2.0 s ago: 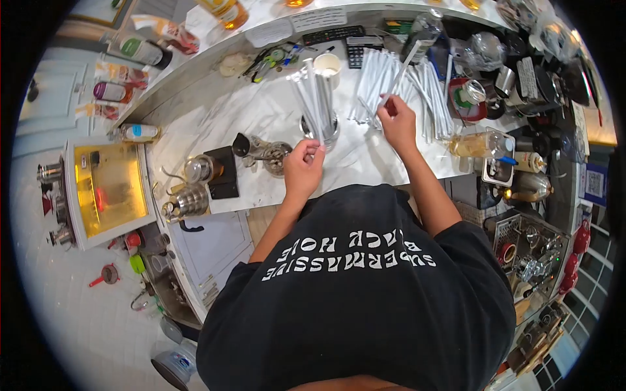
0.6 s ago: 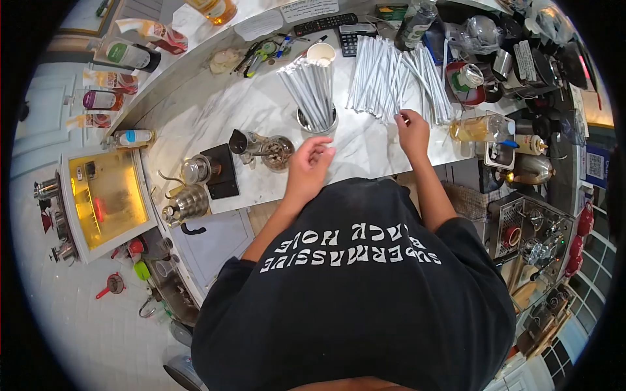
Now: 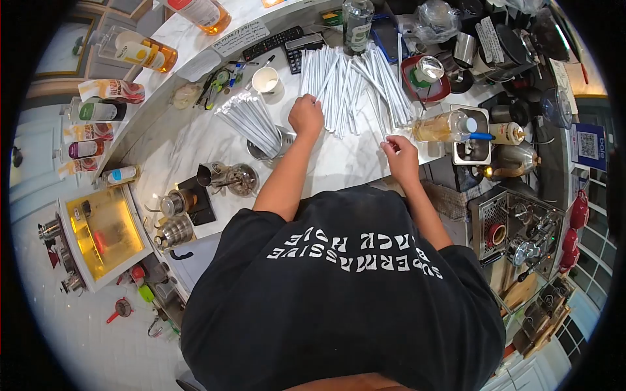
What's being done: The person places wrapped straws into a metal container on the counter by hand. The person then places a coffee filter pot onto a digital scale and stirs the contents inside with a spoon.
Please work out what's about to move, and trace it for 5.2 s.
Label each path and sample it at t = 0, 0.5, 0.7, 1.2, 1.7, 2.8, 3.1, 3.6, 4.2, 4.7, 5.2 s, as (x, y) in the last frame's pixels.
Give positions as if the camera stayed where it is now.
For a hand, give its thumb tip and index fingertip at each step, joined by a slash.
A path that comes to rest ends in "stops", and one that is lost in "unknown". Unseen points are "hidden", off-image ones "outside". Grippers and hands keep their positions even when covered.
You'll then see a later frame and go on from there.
white wrapped straw: (379, 117) (320, 121) (259, 72) hidden hidden hidden hidden hidden hidden hidden hidden
white wrapped straw: (323, 83) (263, 144) (230, 177) (180, 131) hidden hidden hidden hidden hidden hidden hidden
white wrapped straw: hidden hidden hidden hidden hidden hidden hidden (351, 105) (364, 112) (258, 90) hidden
white wrapped straw: hidden hidden hidden hidden hidden hidden hidden hidden (312, 87) (238, 158) (204, 122)
left hand: (318, 104)/(311, 101) (277, 177)/(272, 175) (248, 195)/(245, 193) (207, 159)/(204, 157) (227, 152)/(216, 144) (245, 166)/(237, 153) (288, 159)/(285, 143) (326, 104)/(320, 101) (321, 112)/(317, 111) (259, 187)/(255, 185) (228, 152)/(222, 147)
right hand: (383, 145)/(387, 140) (319, 131)/(324, 120) (243, 120)/(246, 106) (308, 161)/(318, 144) (299, 154)/(305, 141) (324, 109)/(332, 98) (345, 98)/(352, 96) (347, 96)/(351, 97) (365, 117)/(368, 117) (255, 113)/(259, 106) (293, 150)/(298, 142)

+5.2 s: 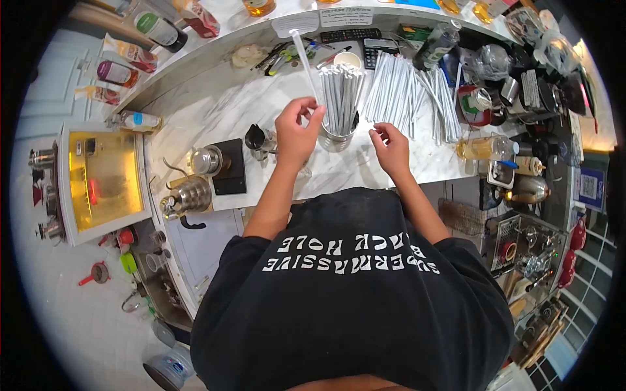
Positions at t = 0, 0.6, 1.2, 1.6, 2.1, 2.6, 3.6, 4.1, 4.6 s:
metal straw container: (337, 127) (339, 125) (377, 122) (408, 152) (404, 157) (435, 160) (335, 106) (330, 105) (330, 105)
left hand: (323, 110)/(315, 104) (315, 159)/(310, 150) (316, 168)/(313, 158) (356, 165)/(351, 156) (359, 178)/(355, 171) (371, 179)/(367, 171) (328, 200)/(323, 195) (300, 201)/(295, 195) (224, 199)/(222, 188)
right hand: (372, 132)/(377, 127) (346, 140)/(350, 131) (386, 136)/(394, 128) (413, 172)/(420, 165) (409, 178)/(415, 171) (436, 180)/(444, 176) (346, 122)/(350, 115) (331, 143)/(334, 128) (281, 165)/(288, 135)

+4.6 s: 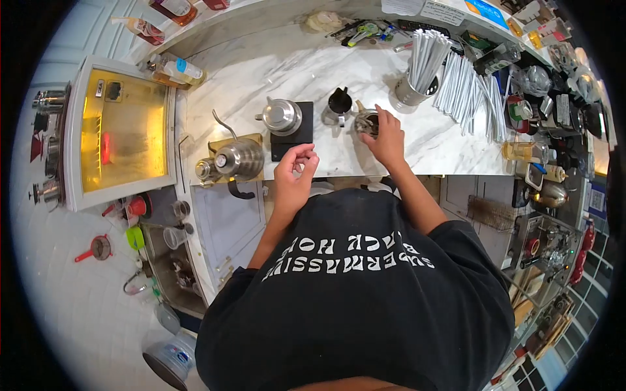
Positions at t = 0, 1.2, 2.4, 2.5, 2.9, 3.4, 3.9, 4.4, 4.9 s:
black digital scale: (292, 132) (292, 132) (294, 135) (294, 135) (300, 143) stops
metal coffee filter pot on glass: (283, 117) (283, 117) (290, 117) (290, 117) (296, 126) (292, 129) stops
round metal filter lid: (281, 115) (281, 115) (290, 113) (289, 113) (296, 123) (291, 126) stops
left hand: (315, 158)/(311, 146) (243, 136)/(240, 126) (279, 145)/(268, 132) (280, 146)/(270, 133) (284, 154)/(276, 140) (278, 172)/(273, 155) (227, 209)/(226, 200) (202, 180)/(199, 179) (205, 184)/(205, 184)
right hand: (363, 136)/(378, 106) (308, 128)/(320, 107) (315, 139)/(317, 135) (315, 140)/(317, 136) (321, 150)/(323, 146) (324, 156)/(327, 152) (299, 176)/(300, 175) (232, 181)/(237, 182) (229, 177)/(236, 186)

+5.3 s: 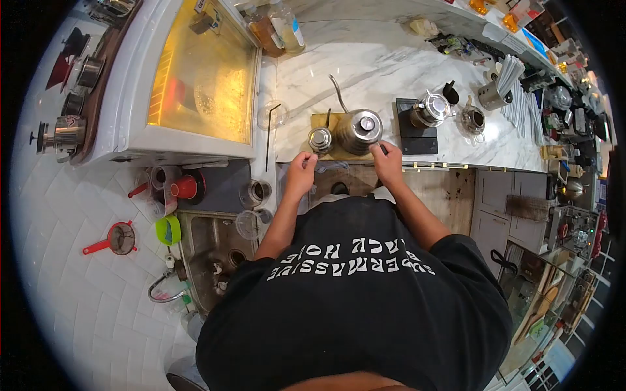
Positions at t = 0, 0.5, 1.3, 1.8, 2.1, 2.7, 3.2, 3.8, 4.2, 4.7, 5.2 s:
round metal filter lid: (436, 107) (436, 107) (436, 107) (435, 105) (431, 105) (463, 149) (456, 144) stops
metal spoon: (451, 85) (451, 85) (451, 85) (451, 85) (451, 85) (451, 85) (451, 85) (451, 85) (450, 83) (466, 90) (453, 107)
left hand: (316, 156)/(315, 160) (313, 157)/(313, 161) (314, 162)/(312, 157) (406, 124)/(401, 122) (413, 133)/(408, 132) (424, 138)/(418, 135) (436, 145)/(431, 142) (429, 149)/(423, 146) (435, 149)/(429, 145) (426, 138)/(419, 134) (425, 111)/(421, 101)
right hand: (371, 146)/(374, 154) (365, 136)/(366, 142) (422, 146)/(416, 150) (438, 116)/(443, 92) (436, 118)/(436, 92) (462, 156)/(468, 139) (458, 152)/(461, 137) (462, 142)/(466, 129) (449, 82)/(452, 75) (470, 92)/(468, 91) (459, 111)/(458, 106)

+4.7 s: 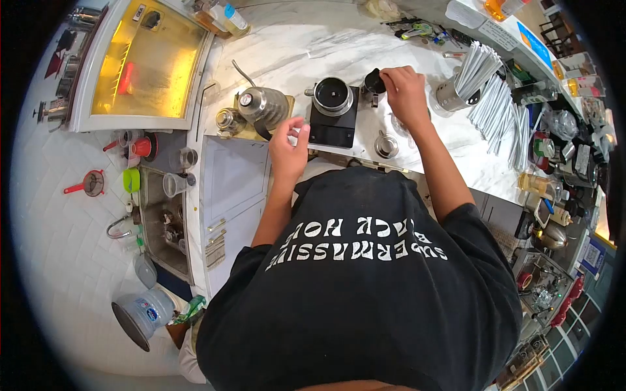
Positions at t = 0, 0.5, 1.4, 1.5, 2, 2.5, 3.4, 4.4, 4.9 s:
metal spoon: (379, 74) (337, 94) (343, 87) (346, 85) (352, 87) (355, 86) (356, 87) (372, 83) (397, 85)
round metal filter press disc: hidden hidden hidden hidden (331, 95) (333, 91) (333, 88) (348, 83) (375, 82)
left hand: (306, 127)/(302, 122) (310, 97)/(310, 86) (311, 90)/(311, 86) (311, 90)/(310, 86) (311, 90)/(312, 81) (310, 89)/(311, 81) (307, 88)/(304, 69) (302, 95)/(293, 74) (308, 103)/(294, 81)
right hand: (383, 78)/(383, 76) (345, 99)/(341, 92) (351, 90)/(348, 82) (353, 86)/(352, 78) (364, 79)/(362, 76) (372, 79)/(369, 75) (375, 84)/(372, 79) (400, 84)/(394, 79) (419, 89)/(414, 83)

